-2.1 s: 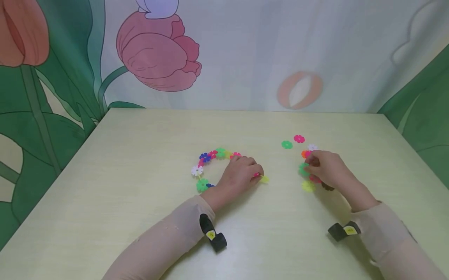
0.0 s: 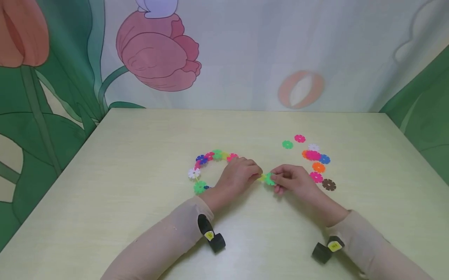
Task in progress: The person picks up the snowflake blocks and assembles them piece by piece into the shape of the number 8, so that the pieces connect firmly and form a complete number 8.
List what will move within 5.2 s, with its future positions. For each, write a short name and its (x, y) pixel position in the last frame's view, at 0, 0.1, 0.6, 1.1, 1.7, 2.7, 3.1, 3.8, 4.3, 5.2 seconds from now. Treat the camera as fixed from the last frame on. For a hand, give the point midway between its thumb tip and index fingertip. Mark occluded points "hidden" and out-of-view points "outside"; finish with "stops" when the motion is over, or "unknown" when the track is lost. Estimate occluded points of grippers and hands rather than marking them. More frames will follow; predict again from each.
green snowflake block: (270, 179) (270, 179) (270, 180) (271, 179) (270, 178) (266, 176) (264, 177) (263, 179) (263, 177) (261, 170)
pink snowflake block: (311, 155) (311, 155) (311, 155) (311, 155) (311, 155) (311, 155) (311, 154) (311, 154) (312, 152) (276, 169)
right hand: (267, 175) (266, 174) (266, 175) (268, 175) (267, 174) (266, 170) (285, 161) (304, 154) (303, 153) (273, 170)

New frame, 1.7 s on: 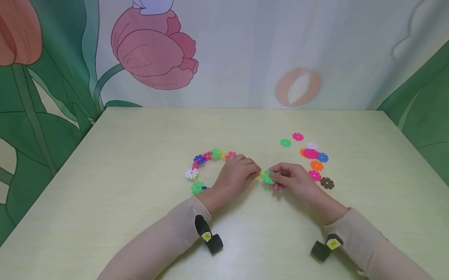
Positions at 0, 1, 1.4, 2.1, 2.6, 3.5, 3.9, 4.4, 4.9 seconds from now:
multicolored snowflake block ring: (215, 173) (213, 173) (209, 174) (209, 174) (208, 174) (207, 174) (207, 173) (207, 174) (205, 180)
green snowflake block: (268, 177) (264, 175) (262, 176) (262, 178) (262, 176) (260, 169) (259, 167) stops
pink snowflake block: (309, 153) (309, 153) (309, 153) (309, 152) (310, 151) (274, 168) (270, 172) (267, 172) (264, 167)
right hand: (265, 173) (264, 169) (284, 160) (302, 152) (301, 151) (271, 169) (267, 174) (264, 173) (261, 169)

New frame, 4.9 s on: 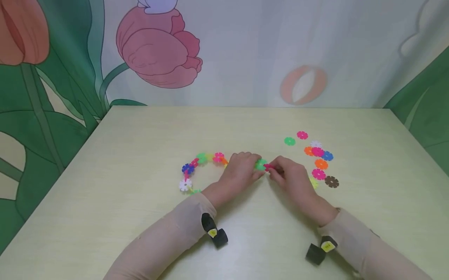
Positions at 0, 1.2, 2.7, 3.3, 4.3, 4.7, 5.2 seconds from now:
multicolored snowflake block ring: (208, 178) (236, 204) (253, 215) stops
green snowflake block: (261, 165) (258, 158) (249, 157) stops
pink snowflake block: (268, 166) (265, 153) (256, 152) stops
pink snowflake block: (317, 152) (317, 152) (317, 152) (317, 152) (312, 148) (293, 144) (271, 147)
left hand: (259, 164) (258, 159) (254, 155) stops
right hand: (264, 168) (263, 153) (260, 150) (294, 139) (308, 149) (287, 145) (267, 146)

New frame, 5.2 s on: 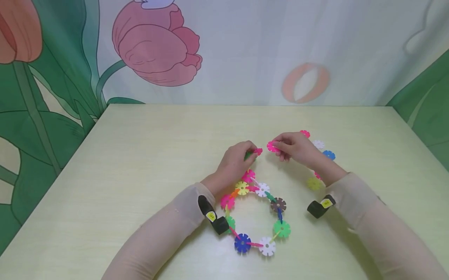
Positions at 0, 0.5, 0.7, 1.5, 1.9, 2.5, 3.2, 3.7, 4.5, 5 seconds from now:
multicolored snowflake block ring: (255, 216) (255, 217) (255, 217) (255, 221) (258, 223) (259, 226) (259, 226) (259, 226) stops
pink snowflake block: (273, 147) (265, 149) (262, 150) (256, 150) (254, 152) (255, 153) (255, 152) (255, 152) (257, 154) (259, 155)
orange snowflake block: (324, 164) (324, 164) (324, 164) (324, 164) (324, 164) (324, 164) (323, 164) (324, 163) (279, 151) (271, 155)
right hand: (268, 146) (261, 148) (260, 148) (257, 146) (267, 145) (309, 156) (315, 163) (316, 160) (277, 153) (269, 156)

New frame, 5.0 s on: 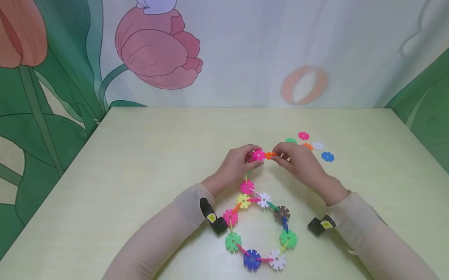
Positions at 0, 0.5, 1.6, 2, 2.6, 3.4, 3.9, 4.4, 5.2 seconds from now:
multicolored snowflake block ring: (260, 230) (263, 235) (265, 233) (265, 233) (265, 233) (265, 233) (266, 234) stops
pink snowflake block: (259, 156) (259, 157) (248, 155) (248, 155) (247, 154) (248, 155) (249, 156) stops
orange snowflake block: (270, 156) (268, 156) (260, 154) stops
yellow snowflake block: (313, 185) (313, 185) (313, 185) (312, 184) (314, 185) (294, 160) (275, 152) (268, 154) (268, 155)
right hand: (269, 157) (266, 158) (299, 171) (304, 182) (305, 185) (291, 163) (271, 151) (264, 152) (266, 151)

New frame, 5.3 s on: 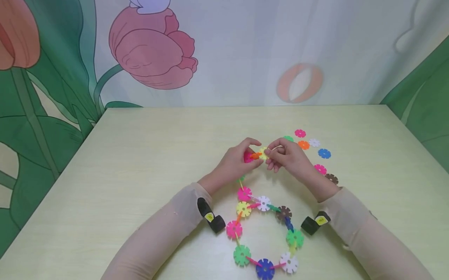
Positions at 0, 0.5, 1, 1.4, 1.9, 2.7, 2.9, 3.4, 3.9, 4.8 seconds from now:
orange snowflake block: (256, 156) (251, 155) (250, 155) (252, 156) (252, 156) (251, 155) (251, 155) (251, 154) (253, 155) (246, 156)
orange snowflake block: (303, 145) (303, 145) (303, 145) (303, 145) (303, 144) (290, 141) (284, 143) (272, 153) (268, 156) (265, 154)
right hand: (263, 151) (274, 149) (291, 143) (296, 143) (297, 144) (287, 143) (283, 145) (272, 156) (268, 158) (264, 156)

